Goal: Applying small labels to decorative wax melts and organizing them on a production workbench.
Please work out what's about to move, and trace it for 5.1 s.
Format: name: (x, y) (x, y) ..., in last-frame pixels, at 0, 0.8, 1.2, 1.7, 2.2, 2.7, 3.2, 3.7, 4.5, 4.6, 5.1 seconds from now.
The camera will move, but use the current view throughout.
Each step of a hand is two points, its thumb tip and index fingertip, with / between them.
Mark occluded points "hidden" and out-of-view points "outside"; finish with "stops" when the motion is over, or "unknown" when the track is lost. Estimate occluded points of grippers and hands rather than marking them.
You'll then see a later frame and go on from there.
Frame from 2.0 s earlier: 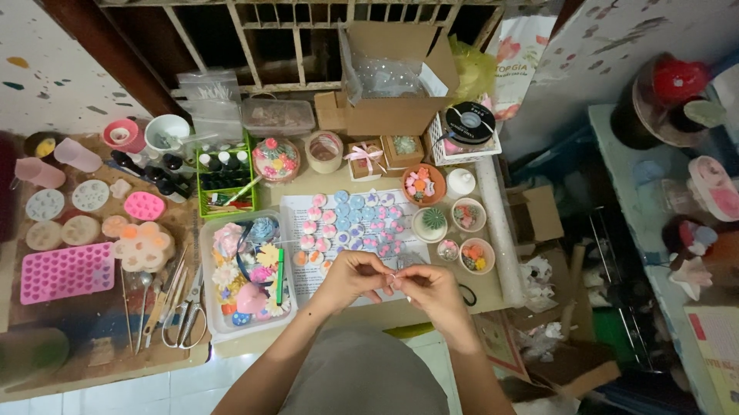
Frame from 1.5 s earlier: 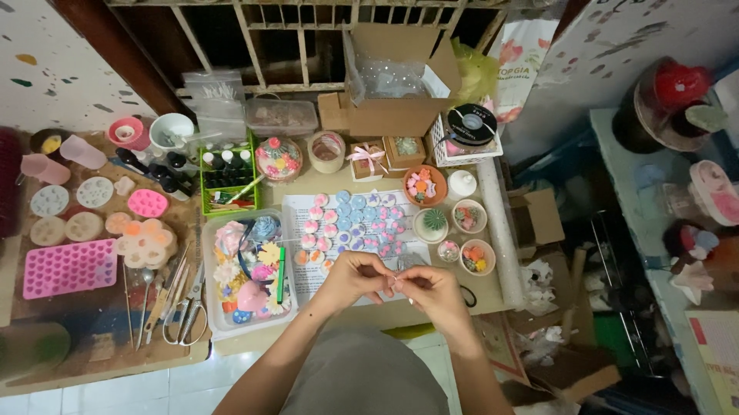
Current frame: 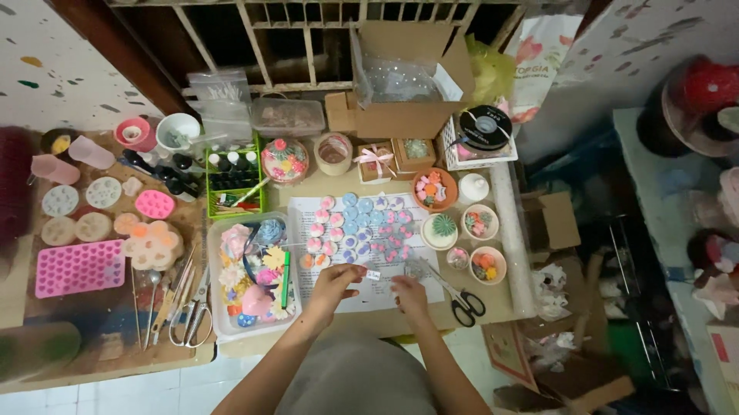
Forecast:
small white label: (373, 274) (431, 291) (447, 313) (454, 288) (418, 263) (408, 268) (407, 265) hidden hidden hidden hidden
round wax melt in clear cup: hidden hidden hidden (392, 220) (413, 256) (406, 265) (407, 266) (411, 260) hidden hidden hidden
left hand: (358, 270)/(365, 271) (386, 240)/(386, 228) (386, 229)/(387, 227) (389, 232)/(395, 216) (400, 258)/(421, 241) (393, 272)/(415, 251) (395, 271)/(413, 251) (396, 258)/(410, 246) (378, 232)/(377, 216) (375, 235)/(372, 220) (351, 264)/(351, 252)
right hand: (395, 286)/(392, 286) (430, 290)/(430, 293) (454, 316)/(456, 320) (459, 293)/(455, 294) (426, 267)/(425, 260) (413, 271)/(417, 269) (408, 271)/(432, 246) (430, 258)/(426, 250) (417, 289)/(419, 285) (412, 278)/(416, 273) (407, 267)/(409, 260)

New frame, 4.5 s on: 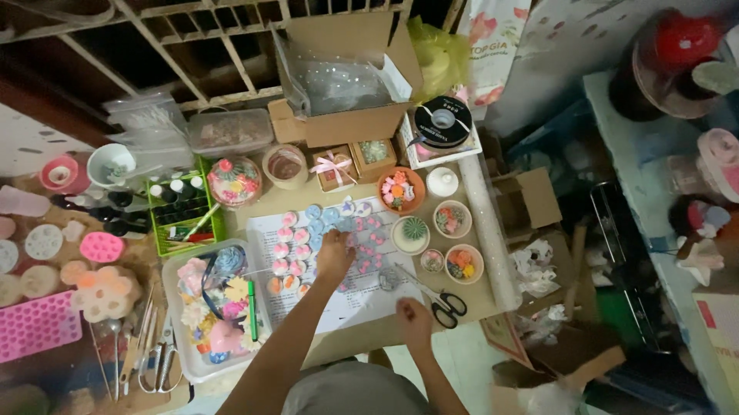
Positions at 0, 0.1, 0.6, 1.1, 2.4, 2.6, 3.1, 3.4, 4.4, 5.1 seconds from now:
small white label: hidden hidden hidden (390, 303) (363, 344) (362, 347) (360, 351) (359, 354) hidden (349, 322)
left hand: (352, 252)/(349, 235) (348, 257)/(343, 241) (322, 297)/(320, 283) (365, 308)/(366, 304) (362, 357)/(357, 351) (362, 359)/(355, 354) (360, 361)/(355, 361) (361, 364)/(355, 361) (339, 406)/(357, 402) (343, 317)/(344, 314)
right hand: (399, 306)/(401, 301) (393, 295)/(396, 289) (386, 284)/(387, 277) (392, 312)/(394, 306) (377, 361)/(374, 354) (379, 361)/(374, 356) (376, 362)/(373, 357) (375, 369)/(371, 365) (375, 372)/(374, 374) (384, 299)/(382, 296)

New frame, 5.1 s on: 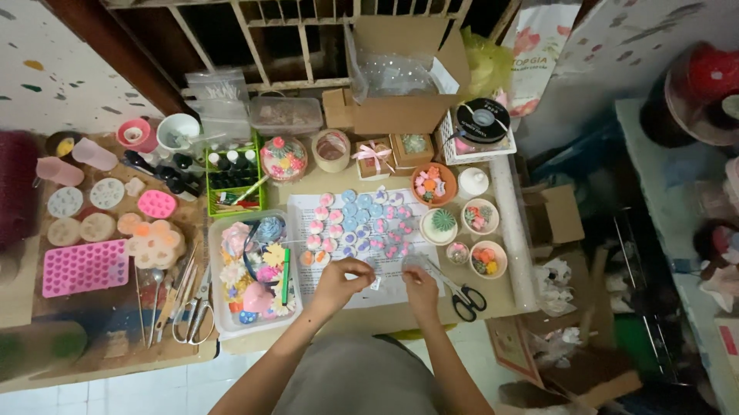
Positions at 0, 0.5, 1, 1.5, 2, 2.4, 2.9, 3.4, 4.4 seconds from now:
small white label: (375, 282) hidden hidden hidden (424, 258) (410, 278) hidden hidden hidden
round wax melt in clear cup: hidden hidden hidden (391, 205) (420, 251) (414, 272) (413, 273) (373, 211) hidden
left hand: (371, 277)/(371, 275) (393, 287)/(393, 284) (385, 215)/(383, 195) (398, 214)/(387, 202) (404, 248)/(424, 251) (395, 270)/(407, 263) (396, 272)/(412, 270) (378, 210)/(372, 212) (372, 227)/(367, 242)
right hand: (403, 276)/(402, 275) (401, 291)/(403, 287) (451, 324)/(455, 323) (449, 297)/(457, 296) (435, 260)/(435, 257) (420, 279)/(426, 277) (414, 277)/(420, 260) (481, 280)/(475, 274) (409, 262)/(412, 258)

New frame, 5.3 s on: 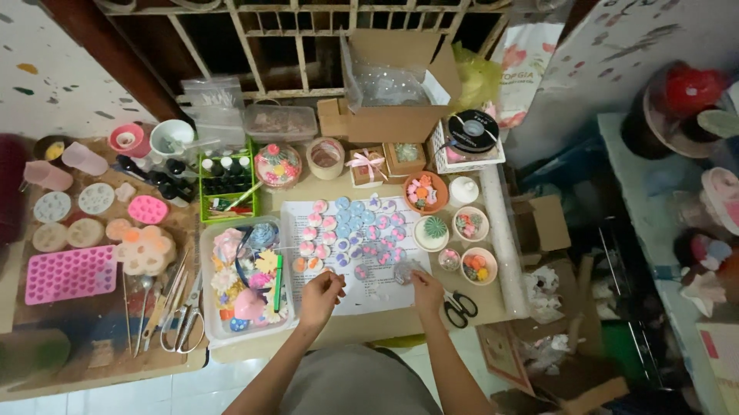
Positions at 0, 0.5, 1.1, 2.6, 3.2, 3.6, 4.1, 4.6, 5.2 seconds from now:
left hand: (337, 275)/(343, 284) (391, 296)/(390, 291) (381, 285)/(382, 283) (382, 296)/(380, 291) (382, 299)/(381, 295) (383, 300)/(381, 296) (383, 305)/(388, 287) (375, 325)/(375, 317) (382, 285)/(381, 281)
right hand: (412, 276)/(413, 271) (403, 291)/(402, 290) (391, 294)/(388, 289) (393, 303)/(390, 300) (392, 304)/(390, 302) (393, 305)/(391, 303) (394, 308)/(392, 308) (385, 311)/(386, 317) (384, 293)/(386, 283)

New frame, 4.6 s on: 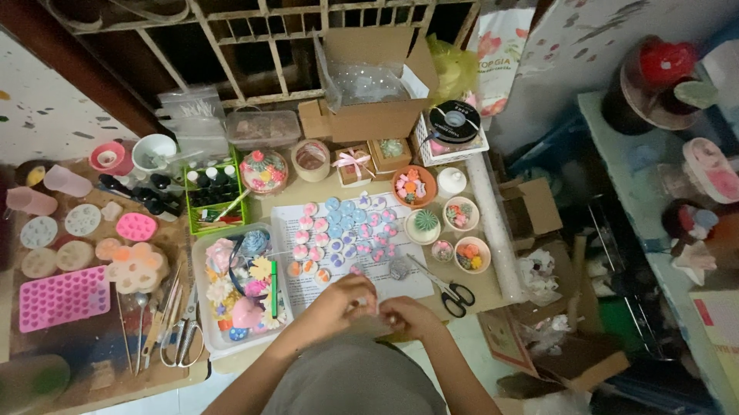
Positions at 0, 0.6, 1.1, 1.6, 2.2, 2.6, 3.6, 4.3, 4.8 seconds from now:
small white label: hidden hidden hidden hidden hidden (460, 256) (413, 272) (410, 264) hidden
round wax melt in clear cup: hidden hidden hidden hidden hidden (407, 202) (408, 266) (410, 263) (397, 211)
left hand: (373, 321)/(373, 313) (379, 282)/(377, 278) (386, 215)/(391, 207) (383, 219)/(389, 211) (383, 217)/(389, 210) (405, 208)/(409, 194) (397, 280)/(408, 249) (402, 274)/(414, 246) (395, 225)/(395, 212)
right hand: (384, 307)/(386, 313) (382, 289)/(383, 279) (447, 301)/(450, 298) (456, 310)/(459, 308) (457, 298)/(462, 294) (468, 262)/(466, 260) (413, 273)/(419, 272) (424, 259)/(421, 250) (493, 314)/(490, 318)

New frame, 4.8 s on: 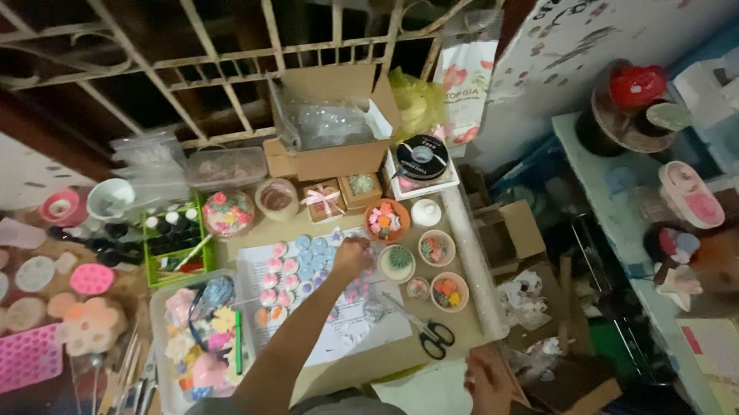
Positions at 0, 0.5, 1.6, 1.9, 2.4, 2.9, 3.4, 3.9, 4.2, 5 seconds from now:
left hand: (368, 262)/(368, 248) (347, 247)/(347, 234) (276, 309)/(276, 318) (277, 309)/(277, 321) (308, 325)/(311, 321) (334, 353)/(335, 350) (324, 348)/(327, 341) (328, 356)/(327, 350) (327, 361)/(326, 356) (326, 367)/(328, 360)
right hand: (472, 353)/(470, 356) (383, 318)/(385, 314) (380, 300)/(385, 298) (381, 301)/(384, 299) (385, 321)/(387, 320) (344, 342)/(345, 338) (347, 349)/(345, 345) (342, 358)/(338, 354) (341, 360)/(337, 357) (345, 360)/(343, 359)

